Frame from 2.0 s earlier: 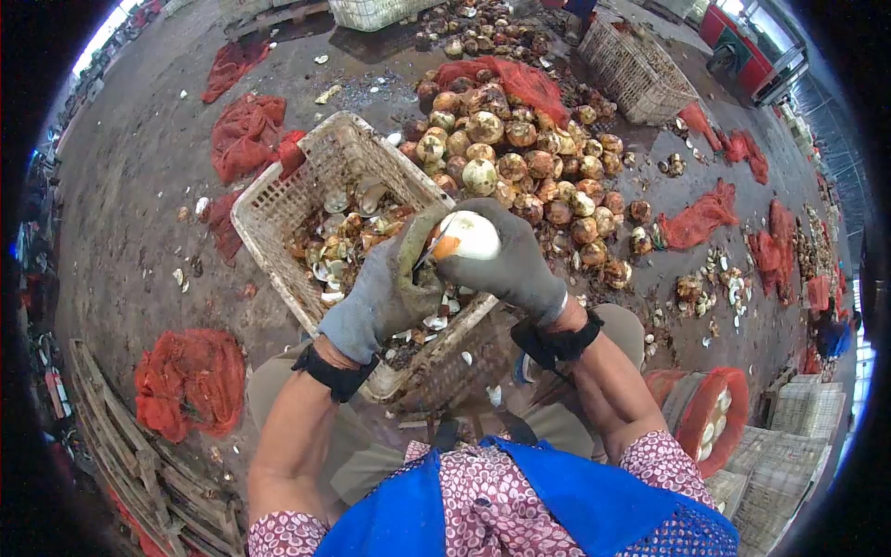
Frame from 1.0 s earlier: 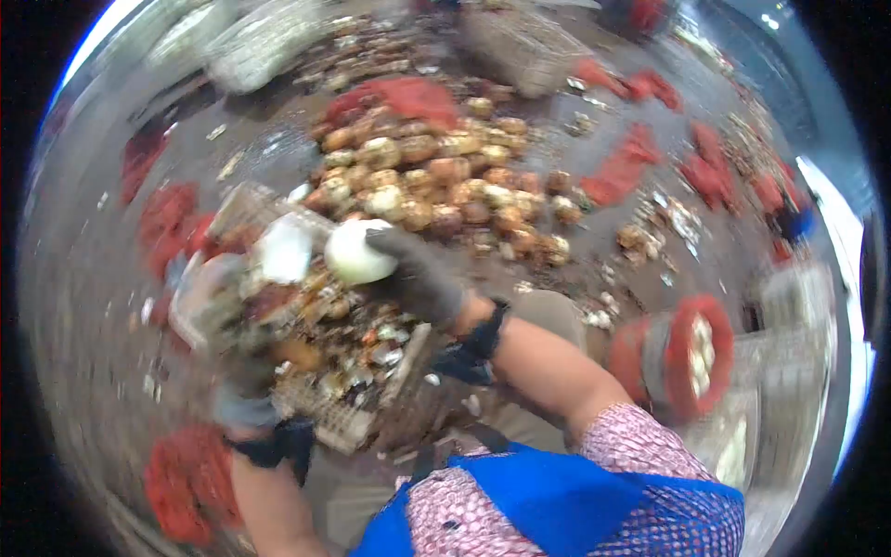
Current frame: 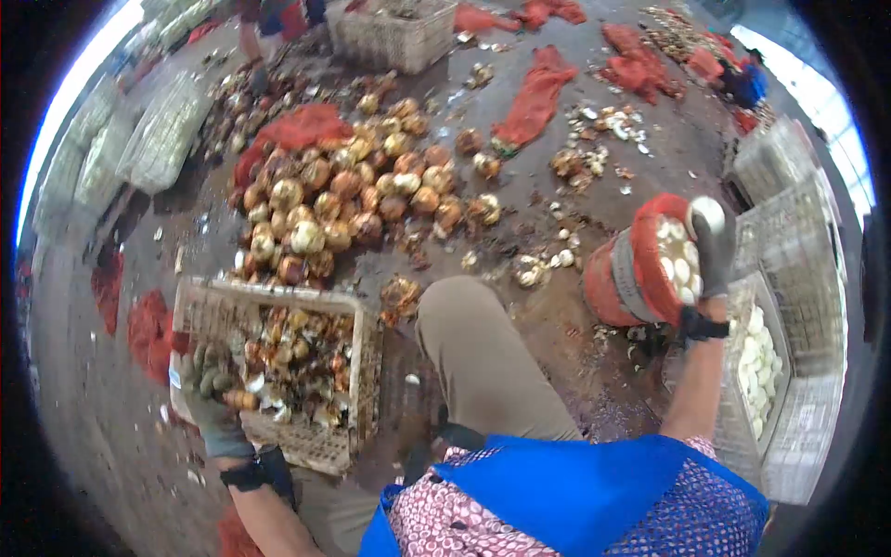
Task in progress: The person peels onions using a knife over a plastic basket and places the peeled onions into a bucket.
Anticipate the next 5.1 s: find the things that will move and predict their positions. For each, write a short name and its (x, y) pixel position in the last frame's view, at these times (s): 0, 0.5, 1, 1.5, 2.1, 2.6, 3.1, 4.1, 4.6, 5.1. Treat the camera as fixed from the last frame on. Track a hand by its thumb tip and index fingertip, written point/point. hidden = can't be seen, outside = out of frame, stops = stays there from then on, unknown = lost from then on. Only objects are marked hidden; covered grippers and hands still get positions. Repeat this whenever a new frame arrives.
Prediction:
small curved knife: (195, 389) (237, 349) (227, 355) (209, 363) (179, 397) (232, 358) (240, 357) (257, 363) (266, 362) (227, 364)
golden-skinned onion: (448, 214) (448, 214) (437, 213) (227, 336) (218, 346) (219, 321) (217, 314) (248, 337) (255, 343) (258, 328)
left hand: (187, 355)/(199, 340) (244, 332)/(263, 315) (238, 340)/(260, 329) (224, 352)/(209, 316) (178, 375)/(184, 351) (236, 372)/(208, 342) (240, 383)/(221, 346) (253, 387)/(228, 354) (259, 378)/(237, 345) (245, 364)/(240, 347)
right hand: (706, 222)/(711, 208) (465, 211)/(472, 200) (426, 208)/(431, 198) (250, 357)/(178, 316) (217, 383)/(192, 327) (212, 352)/(198, 299) (212, 348)/(196, 285) (226, 345)/(230, 327) (239, 351)/(230, 329) (236, 330)/(241, 329)

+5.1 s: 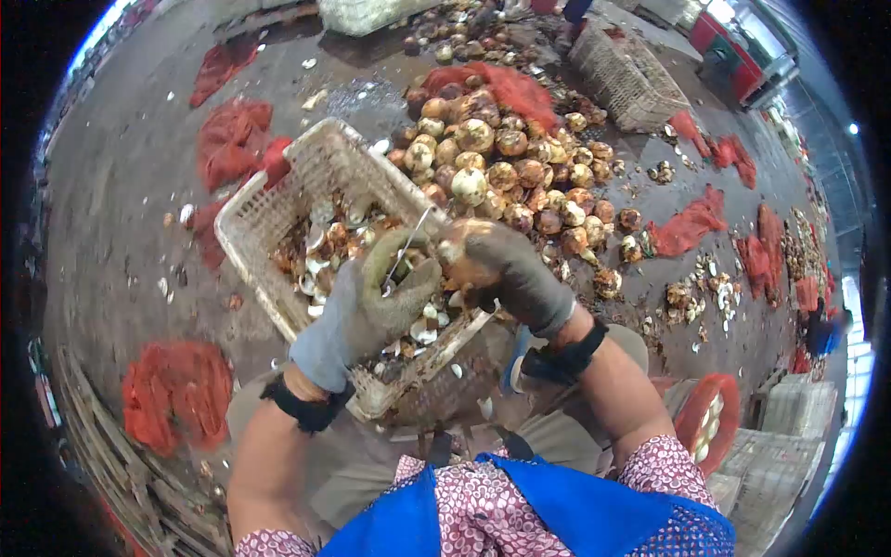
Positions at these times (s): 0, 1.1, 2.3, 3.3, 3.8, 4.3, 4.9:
small curved knife: (401, 256) (291, 204) (450, 276) (412, 269) hidden hidden (435, 252)
golden-skinned onion: (469, 252) (470, 256) (476, 246) (481, 313) (436, 305) (461, 246) (511, 233)
left hand: (433, 276)/(431, 252) (330, 194)/(364, 200) (423, 290)/(430, 242) (423, 287)/(440, 248) (394, 304)/(385, 246) (436, 285)/(407, 220) (439, 277)/(442, 256)
right hand: (469, 241)/(444, 236) (483, 222)/(458, 221) (460, 281)/(461, 195) (510, 312)/(419, 264) (432, 234)/(398, 274) (456, 275)/(426, 234) (494, 271)/(505, 197)

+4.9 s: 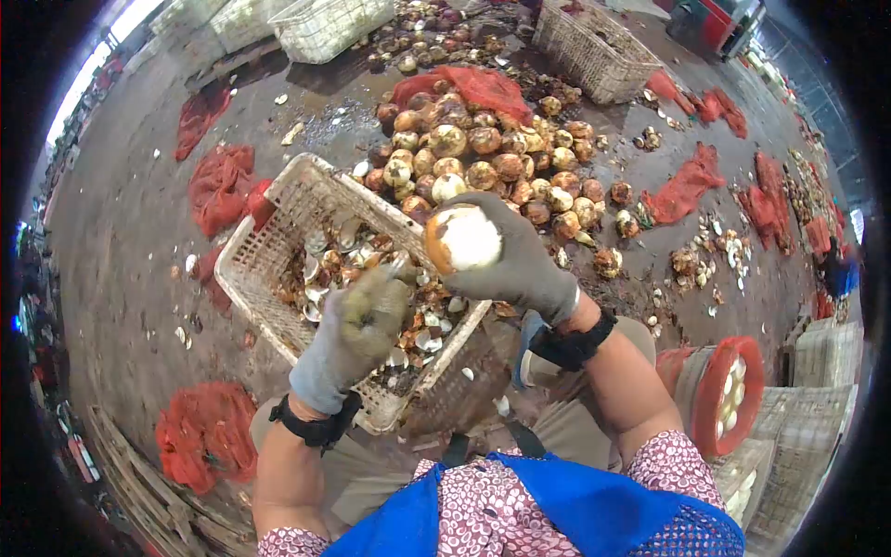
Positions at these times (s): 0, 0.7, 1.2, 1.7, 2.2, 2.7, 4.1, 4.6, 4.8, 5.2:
small curved knife: (394, 272) (394, 301) (380, 277) (342, 280) (335, 271) (257, 258) (333, 287) (289, 273) (364, 304) (320, 262)
golden-skinned onion: (462, 241) (462, 218) (412, 243) (382, 278) (369, 255) (347, 251) (373, 269) (388, 272) (390, 291) (434, 292)
left hand: (401, 295)/(404, 274) (396, 301)/(395, 281) (380, 285)/(371, 257) (360, 285)/(342, 248) (344, 254)/(331, 227) (260, 275)/(294, 230) (345, 284)/(307, 228) (294, 269)/(270, 239) (367, 301)/(358, 252) (322, 268)/(310, 251)
right hand: (448, 282)/(454, 206) (463, 244)/(442, 186) (388, 267)/(407, 203) (367, 296)/(371, 262) (365, 252)/(365, 232) (366, 250)/(357, 243) (393, 267)/(360, 231) (391, 274)/(367, 240) (387, 309)/(370, 271) (463, 309)/(395, 228)

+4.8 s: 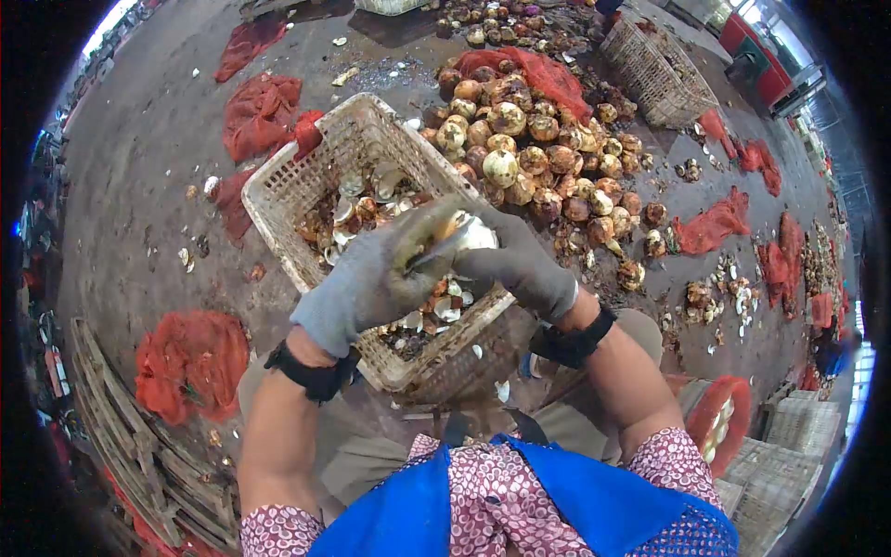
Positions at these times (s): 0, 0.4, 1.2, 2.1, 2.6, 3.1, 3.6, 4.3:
small curved knife: (434, 249) (383, 197) (445, 266) (470, 211) (401, 198) (433, 218) (447, 231) (463, 246)
golden-skinned onion: (465, 241) (534, 248) hidden hidden hidden hidden hidden hidden
large dirty brown onion: hidden hidden (566, 271) (614, 165) (456, 219) (463, 187) (508, 199) (490, 197)
left hand: (440, 246)/(440, 193) (386, 203)/(374, 184) (445, 280)/(442, 244) (505, 232)/(472, 168) (406, 210)/(403, 177) (448, 240)/(411, 149) (441, 219)/(442, 192) (435, 262)/(440, 236)
right hand: (463, 258)/(443, 217) (575, 269)/(495, 177) (674, 332)/(682, 318) (615, 170)/(600, 141) (452, 229)/(433, 195) (495, 174)/(464, 161) (538, 224)/(501, 170) (501, 211)/(497, 146)

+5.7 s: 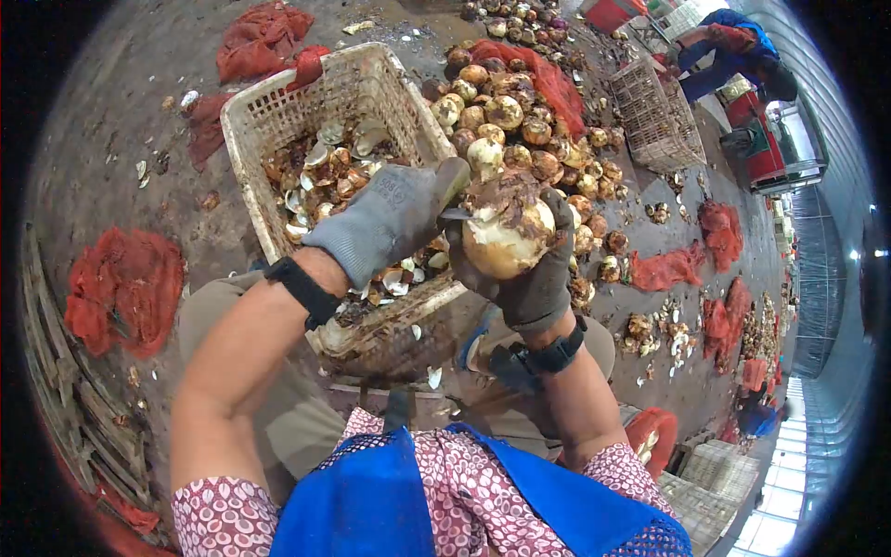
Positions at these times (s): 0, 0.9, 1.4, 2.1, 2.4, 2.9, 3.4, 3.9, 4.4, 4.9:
small curved knife: (454, 214) (461, 225) (472, 210) (435, 172) (416, 153) (382, 121) (443, 177) (433, 173) (457, 182) (445, 201)
large dirty brown onion: (507, 230) (529, 244) (540, 214) (479, 254) (483, 222) (477, 202) (464, 161) (498, 165) (480, 167) (469, 184)
left hand: (443, 204)/(456, 176) (454, 216)/(474, 175) (459, 212)/(478, 167) (408, 190)/(413, 174) (443, 142)/(441, 134) (427, 128)/(445, 147) (459, 190)/(441, 125) (420, 188)/(423, 122) (394, 205)/(399, 150) (392, 209)/(419, 137)
right hand: (538, 194)/(488, 183) (571, 234)/(541, 193) (508, 234)/(573, 159) (518, 234)/(475, 199) (518, 207)/(491, 155) (532, 156)/(488, 153) (511, 142)/(453, 134) (508, 182)/(478, 143) (467, 190)/(464, 170) (460, 201)/(449, 155)

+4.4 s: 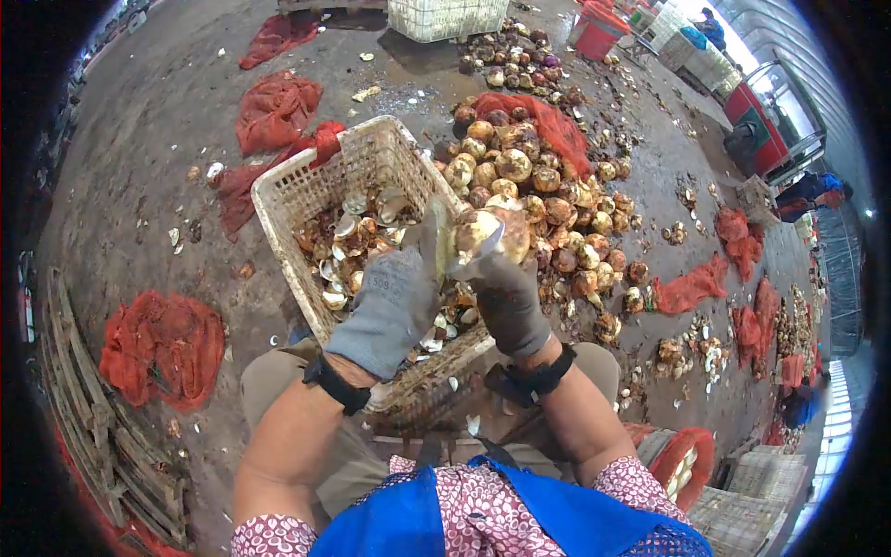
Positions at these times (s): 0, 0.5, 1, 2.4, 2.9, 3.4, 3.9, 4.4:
small curved knife: (473, 253) (464, 272) (410, 279) hidden (403, 299) (418, 298) (421, 293) (445, 286)
large dirty brown onion: (490, 240) (482, 258) (451, 307) (466, 270) (456, 274) (455, 285) (456, 309) (470, 306)
left hand: (421, 279)/(419, 231) (420, 283)/(435, 219) (409, 295)/(416, 247) (370, 322)/(367, 297) (413, 326)/(427, 285) (400, 312)/(397, 274) (447, 312)/(457, 268) (430, 317)/(460, 270)
right hand: (482, 262)/(477, 244) (475, 275)/(462, 233) (477, 315)/(430, 277) (456, 305)/(458, 219) (446, 306)/(443, 241) (451, 306)/(441, 258) (456, 332)/(432, 271) (458, 329)/(454, 283)

